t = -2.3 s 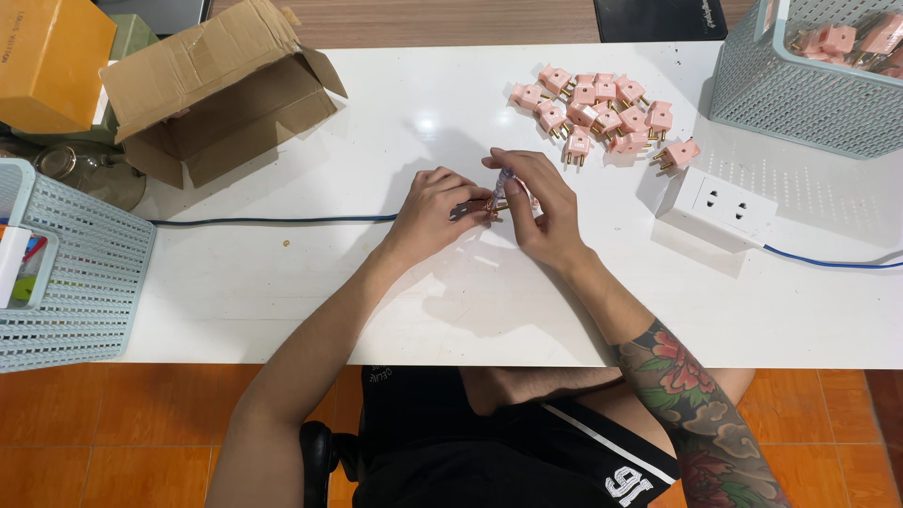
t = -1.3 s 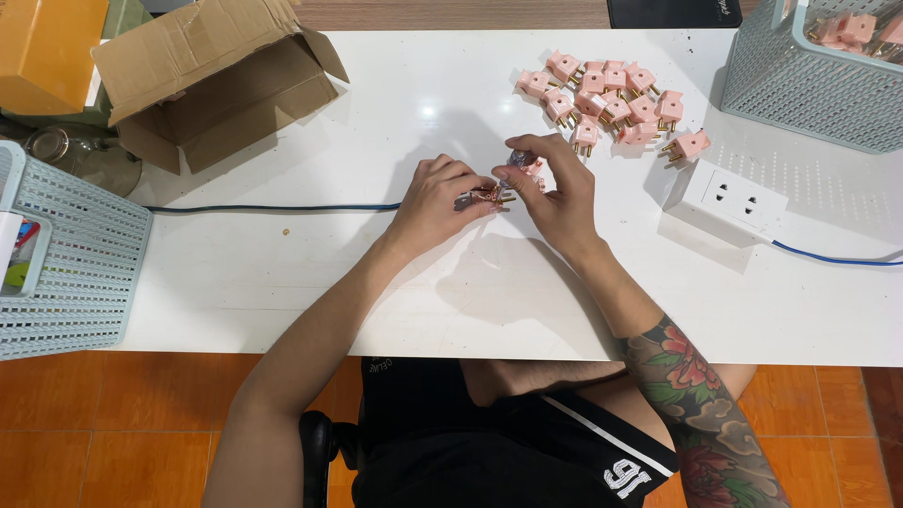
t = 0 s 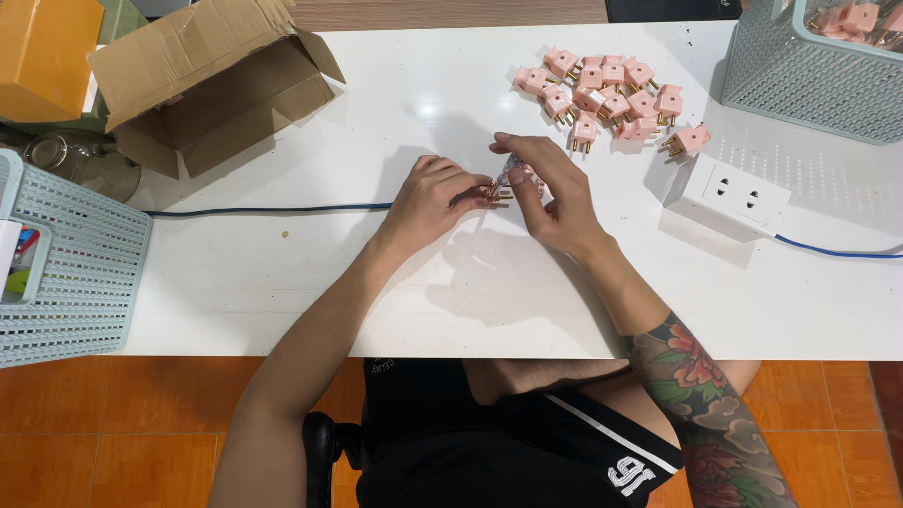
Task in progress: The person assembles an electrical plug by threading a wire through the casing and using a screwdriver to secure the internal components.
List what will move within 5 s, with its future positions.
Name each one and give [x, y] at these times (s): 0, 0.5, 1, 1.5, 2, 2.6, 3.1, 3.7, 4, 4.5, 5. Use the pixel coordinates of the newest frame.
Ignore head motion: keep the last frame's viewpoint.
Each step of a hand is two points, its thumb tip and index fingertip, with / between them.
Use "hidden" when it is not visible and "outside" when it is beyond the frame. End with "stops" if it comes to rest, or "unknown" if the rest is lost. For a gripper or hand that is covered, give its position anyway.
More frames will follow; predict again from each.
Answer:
clear-handled screwdriver: [509, 169] [509, 162] [570, 122] [583, 144] [558, 135] stops
dark blue cable: [274, 210] [273, 209] [275, 209] [289, 207] [288, 208] [281, 206] [281, 206] [287, 205] stops
small pink cord clamp: hidden hidden [540, 185] [540, 185] [542, 183] [543, 180] [542, 181] [541, 183] [541, 180] [542, 172] [503, 183]
left hand: [491, 203]/[489, 183] [487, 202]/[485, 184] [485, 196]/[485, 190] [482, 189]/[486, 183] [488, 201]/[491, 173] [491, 201]/[490, 174] [492, 206]/[492, 182] [503, 230]/[503, 215] [506, 229]/[503, 218] [528, 235]/[531, 201] [499, 183]/[496, 186]
right hand: [510, 169]/[496, 139] [502, 170]/[501, 137] [556, 129]/[576, 111] [562, 156]/[557, 144] [540, 192]/[549, 170] [542, 194]/[548, 175] [545, 192]/[546, 177] [544, 191]/[554, 183] [544, 187]/[556, 179] [546, 180]/[557, 172] [504, 190]/[518, 181]

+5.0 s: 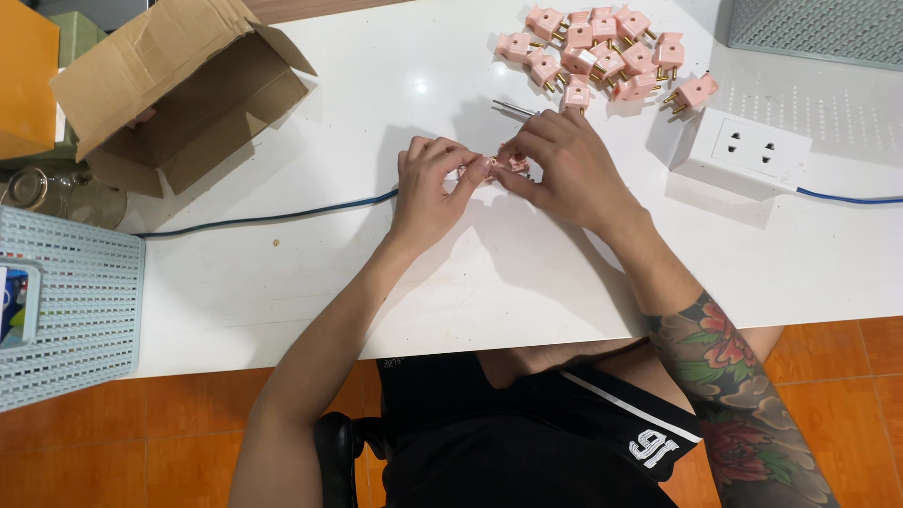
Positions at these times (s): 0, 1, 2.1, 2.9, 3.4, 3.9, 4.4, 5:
clear-handled screwdriver: [522, 111] [522, 111] [522, 111] [552, 95] [492, 143] [480, 146] [482, 140] [457, 146]
left hand: [486, 166]/[485, 168] [483, 188]/[472, 144] [482, 188]/[477, 153] [487, 179]/[480, 173] [486, 181]/[481, 171] [486, 181]/[479, 170] [485, 181]/[479, 171] [484, 186]/[472, 168]
right hand: [493, 172]/[508, 160] [484, 171]/[488, 143] [490, 178]/[495, 149] [553, 105]/[560, 95] [526, 131]/[516, 118] [517, 136]/[510, 126] [505, 133]/[512, 129] [485, 151]/[479, 121]

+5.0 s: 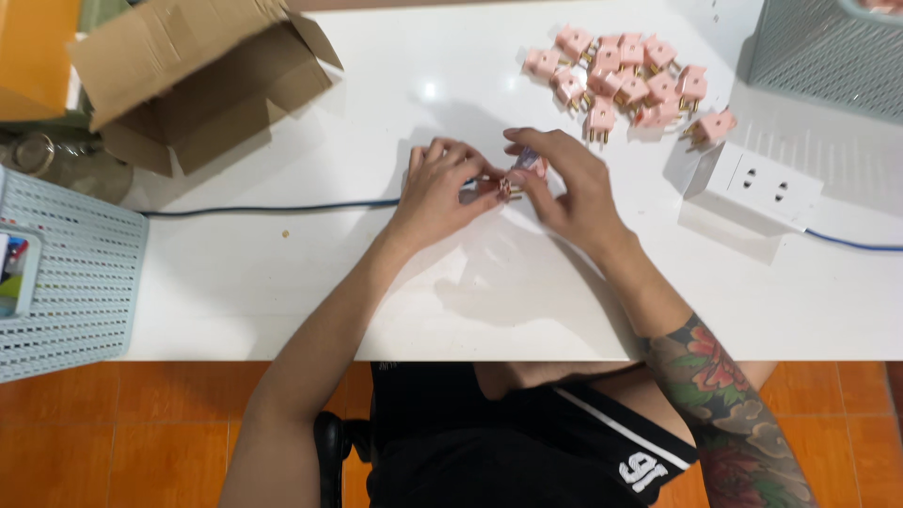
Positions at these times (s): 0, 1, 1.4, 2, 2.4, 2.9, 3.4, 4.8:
clear-handled screwdriver: [523, 161] [513, 155] [512, 156] [513, 153] [516, 147] [509, 150] [574, 113] [555, 134]
pink plug cover: [538, 167] [538, 167] [538, 167] [538, 167] [538, 167] [538, 167] [538, 167] [503, 177]
left hand: [503, 198]/[492, 178] [499, 198]/[494, 183] [501, 199]/[496, 183] [503, 197]/[495, 181] [503, 196]/[489, 182] [504, 196]/[493, 182] [492, 195]/[486, 164] [486, 167]/[498, 180]
right hand: [515, 165]/[513, 134] [514, 148]/[494, 132] [510, 151]/[496, 133] [504, 155]/[495, 130] [498, 157]/[502, 122] [503, 144]/[499, 123] [572, 111]/[592, 108] [500, 176]/[495, 169]

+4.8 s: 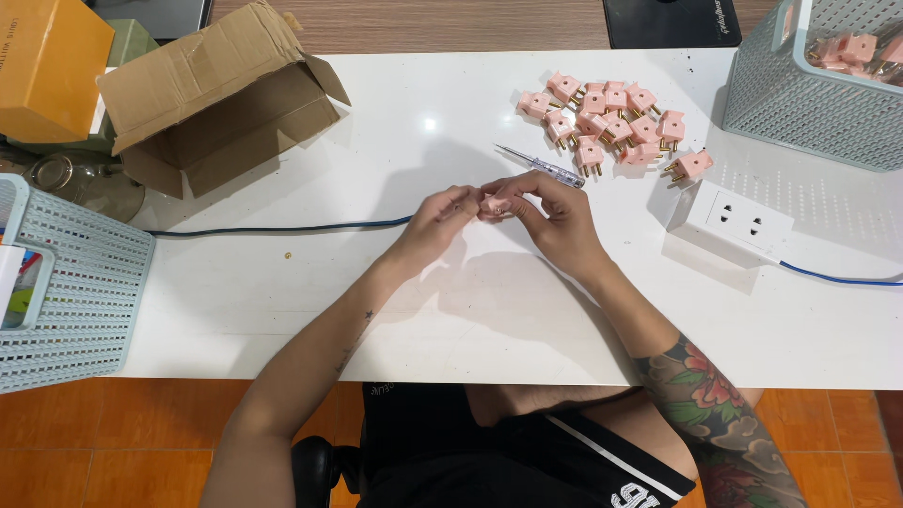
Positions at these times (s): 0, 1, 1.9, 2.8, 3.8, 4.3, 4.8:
pink plug base with brass pins: [490, 212] [490, 206] [487, 205] [485, 188] [498, 206] [500, 208] [502, 219]
pink plug cover: [495, 205] [491, 202] [487, 201] [486, 184] [498, 203] [500, 205] [502, 216]
tiny metal nut: [540, 224] [540, 224] [540, 224] [540, 224] [540, 224] [531, 209] [501, 209]
left hand: [481, 195]/[492, 208] [476, 221]/[477, 184] [477, 206]/[477, 195] [470, 193]/[470, 192] [478, 203]/[474, 212] [479, 203]/[479, 213] [487, 214]/[488, 225]
right hand: [493, 204]/[488, 198] [484, 217]/[481, 195] [492, 216]/[487, 194] [559, 181]/[555, 176] [542, 229]/[547, 225] [529, 211]/[531, 204] [504, 213]/[505, 197]

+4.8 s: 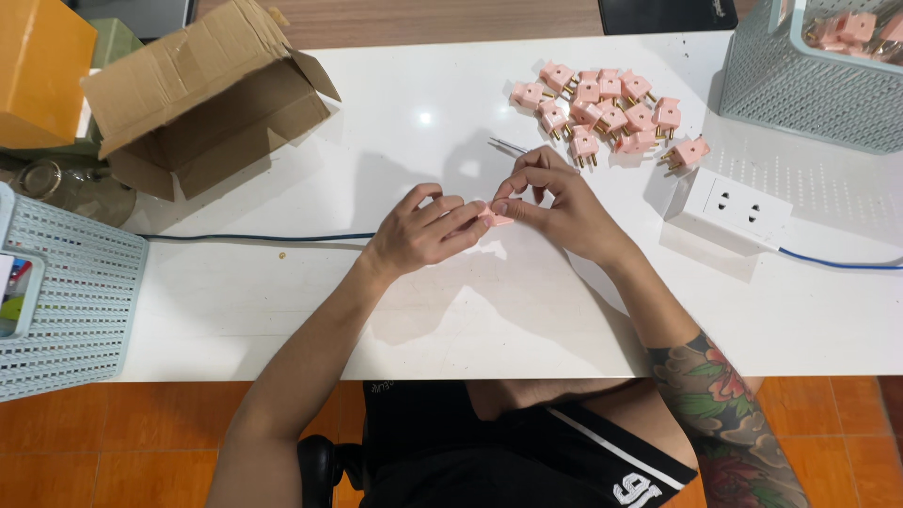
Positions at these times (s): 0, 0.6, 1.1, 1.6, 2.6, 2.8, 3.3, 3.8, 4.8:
clear-handled screwdriver: [515, 150] [515, 150] [515, 150] [515, 150] [515, 150] [515, 150] [515, 150] [534, 163] [486, 204]
pink plug base with brass pins: [495, 216] [494, 198] [477, 170] [474, 176] [478, 194] [480, 192] [486, 195] [471, 177] [449, 156]
pink plug cover: [495, 213] [496, 195] [474, 169] [473, 175] [477, 193] [478, 191] [486, 192] [471, 178] [447, 154]
small dark screw: [530, 218] [530, 218] [530, 218] [527, 220] [479, 201] hidden hidden hidden hidden
left hand: [479, 212]/[481, 223] [492, 207]/[495, 188] [470, 183]/[472, 163] [467, 175]/[471, 170] [476, 188]/[481, 188] [477, 188]/[482, 190] [481, 202]/[487, 192] [462, 180]/[471, 181] [443, 162]/[452, 157]
right hand: [497, 210]/[498, 194] [506, 186]/[498, 163] [528, 214]/[527, 204] [526, 217]/[526, 211] [483, 202]/[487, 194] [482, 202]/[488, 195] [482, 206]/[501, 185] [539, 163]/[549, 153] [508, 190]/[500, 184]

